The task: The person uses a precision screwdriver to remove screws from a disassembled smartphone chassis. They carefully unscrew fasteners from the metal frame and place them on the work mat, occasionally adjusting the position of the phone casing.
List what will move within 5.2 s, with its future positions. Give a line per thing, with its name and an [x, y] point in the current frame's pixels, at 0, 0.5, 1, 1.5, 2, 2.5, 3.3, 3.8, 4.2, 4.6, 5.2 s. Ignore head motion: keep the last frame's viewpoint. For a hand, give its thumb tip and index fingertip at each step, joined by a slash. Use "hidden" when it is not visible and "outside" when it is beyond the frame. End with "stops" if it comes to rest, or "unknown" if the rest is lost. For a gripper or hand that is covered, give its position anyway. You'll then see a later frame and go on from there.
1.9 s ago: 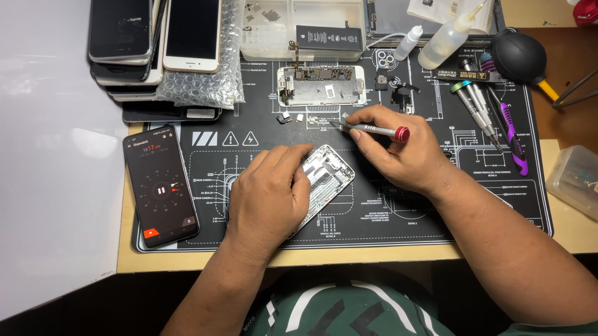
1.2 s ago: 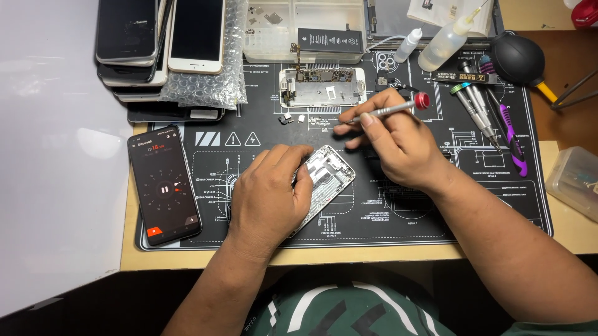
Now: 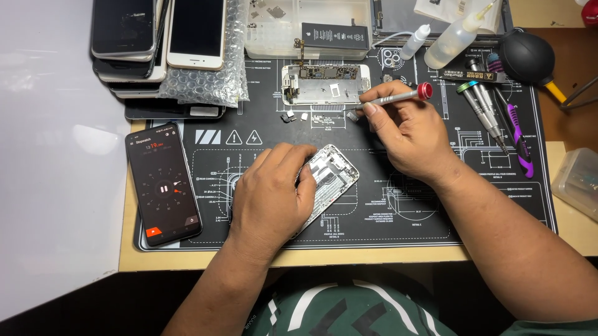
silver precision screwdriver with red cap: [392, 99] [376, 115] [390, 107] [383, 126] [383, 128] [381, 130] [378, 122] [381, 121] [376, 133] stops
left hand: [302, 168]/[313, 152] [303, 167]/[313, 151] [300, 165]/[311, 150] [319, 154]/[319, 150] [317, 154]/[317, 156] [318, 155]/[317, 158] [297, 142]/[297, 139] [286, 142]/[291, 132] [314, 152]/[314, 142] [315, 151]/[314, 151] [315, 150]/[315, 150]
right hand: [369, 100]/[361, 98] [356, 116]/[349, 114] [368, 116]/[360, 111] [356, 134]/[344, 130] [358, 138]/[346, 133] [355, 137]/[343, 133] [363, 126]/[355, 122] [363, 124]/[356, 118] [354, 138]/[346, 132] stops

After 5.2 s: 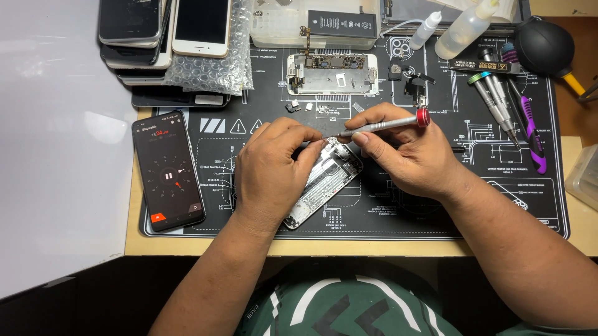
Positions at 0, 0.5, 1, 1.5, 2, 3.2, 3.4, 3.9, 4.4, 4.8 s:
silver precision screwdriver with red cap: [383, 125] [382, 126] [381, 127] [405, 109] [399, 104] [426, 93] [426, 95] [391, 133] [388, 136] [397, 133]
left hand: [318, 140]/[319, 140] [318, 141]/[319, 140] [318, 141]/[318, 140] [297, 134]/[298, 133] [286, 131]/[292, 126] [292, 135]/[302, 130] [291, 136]/[301, 131] [329, 150]/[324, 138] [324, 147]/[325, 143] [318, 144]/[319, 140]
right hand: [358, 130]/[349, 124] [359, 130]/[349, 125] [359, 132]/[349, 126] [374, 110]/[365, 102] [375, 108]/[371, 104] [404, 96]/[398, 95] [404, 97]/[398, 96] [359, 135]/[350, 129] [358, 140]/[348, 135] [370, 137]/[366, 128]

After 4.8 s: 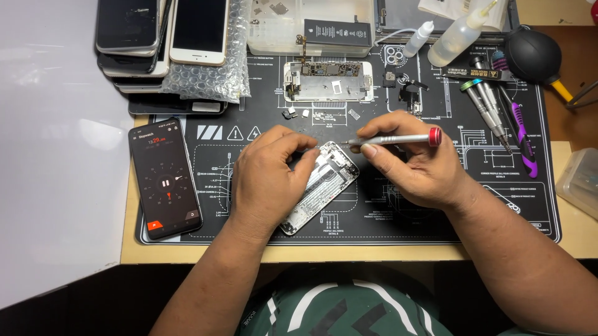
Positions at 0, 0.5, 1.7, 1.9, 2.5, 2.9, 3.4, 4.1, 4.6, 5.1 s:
silver precision screwdriver with red cap: [392, 140] [386, 159] [378, 179] stops
right hand: [366, 145]/[362, 135] [377, 165]/[368, 158] [369, 178]/[356, 168] stops

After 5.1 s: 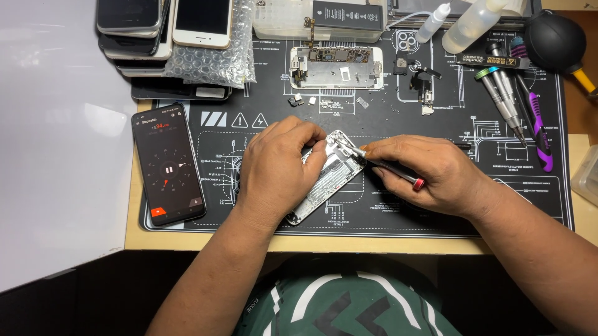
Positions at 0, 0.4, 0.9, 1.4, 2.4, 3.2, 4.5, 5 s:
left hand: [319, 144]/[321, 143] [320, 143]/[321, 143] [327, 147]/[330, 135] [324, 146]/[327, 144] [324, 154]/[337, 132] [324, 152]/[334, 151] [328, 147]/[329, 146] [328, 147]/[330, 145]
right hand: [376, 167]/[363, 158] [378, 166]/[365, 156] [375, 170]/[363, 160] [373, 171]/[362, 161] [386, 167]/[375, 157] [380, 166]/[371, 154] [379, 170]/[372, 162] [378, 171]/[371, 163]

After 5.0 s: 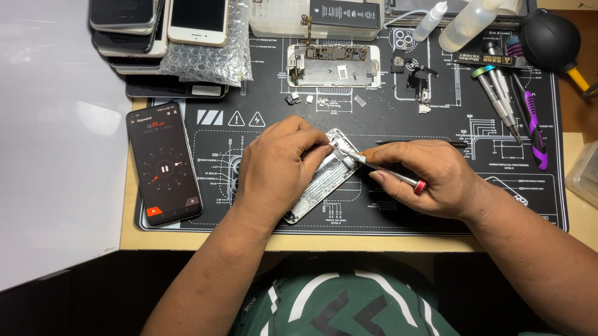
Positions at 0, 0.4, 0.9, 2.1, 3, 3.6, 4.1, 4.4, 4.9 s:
silver precision screwdriver with red cap: [381, 169] [381, 169] [387, 167] [369, 171] [372, 174] stops
right hand: [376, 170]/[368, 162] [376, 169]/[370, 161] [378, 166]/[372, 159] [366, 174]/[369, 176] stops

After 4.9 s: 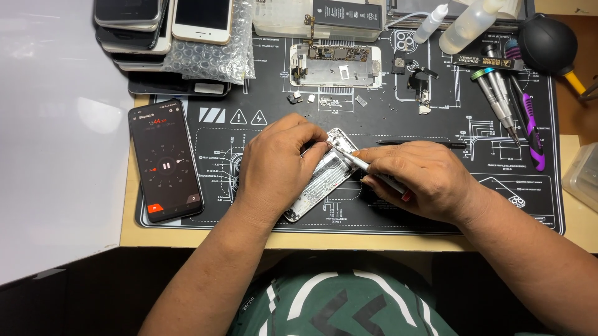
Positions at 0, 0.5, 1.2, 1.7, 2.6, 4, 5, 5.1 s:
silver precision screwdriver with red cap: [375, 173] [385, 168] [386, 170] [388, 177] [390, 173] [364, 162] [373, 171] [375, 172]
empty silver phone chassis: [323, 175] [325, 175] [337, 170] stops
left hand: [321, 143]/[324, 141] [323, 145]/[321, 135] [334, 153]/[338, 137] [334, 157]/[340, 149] stops
right hand: [365, 175]/[369, 175] [373, 172]/[373, 169] [389, 176]/[387, 166] [384, 177]/[381, 169] [385, 172]/[384, 164] [375, 165]/[366, 162] [362, 165]/[372, 159] [366, 163]/[374, 163]

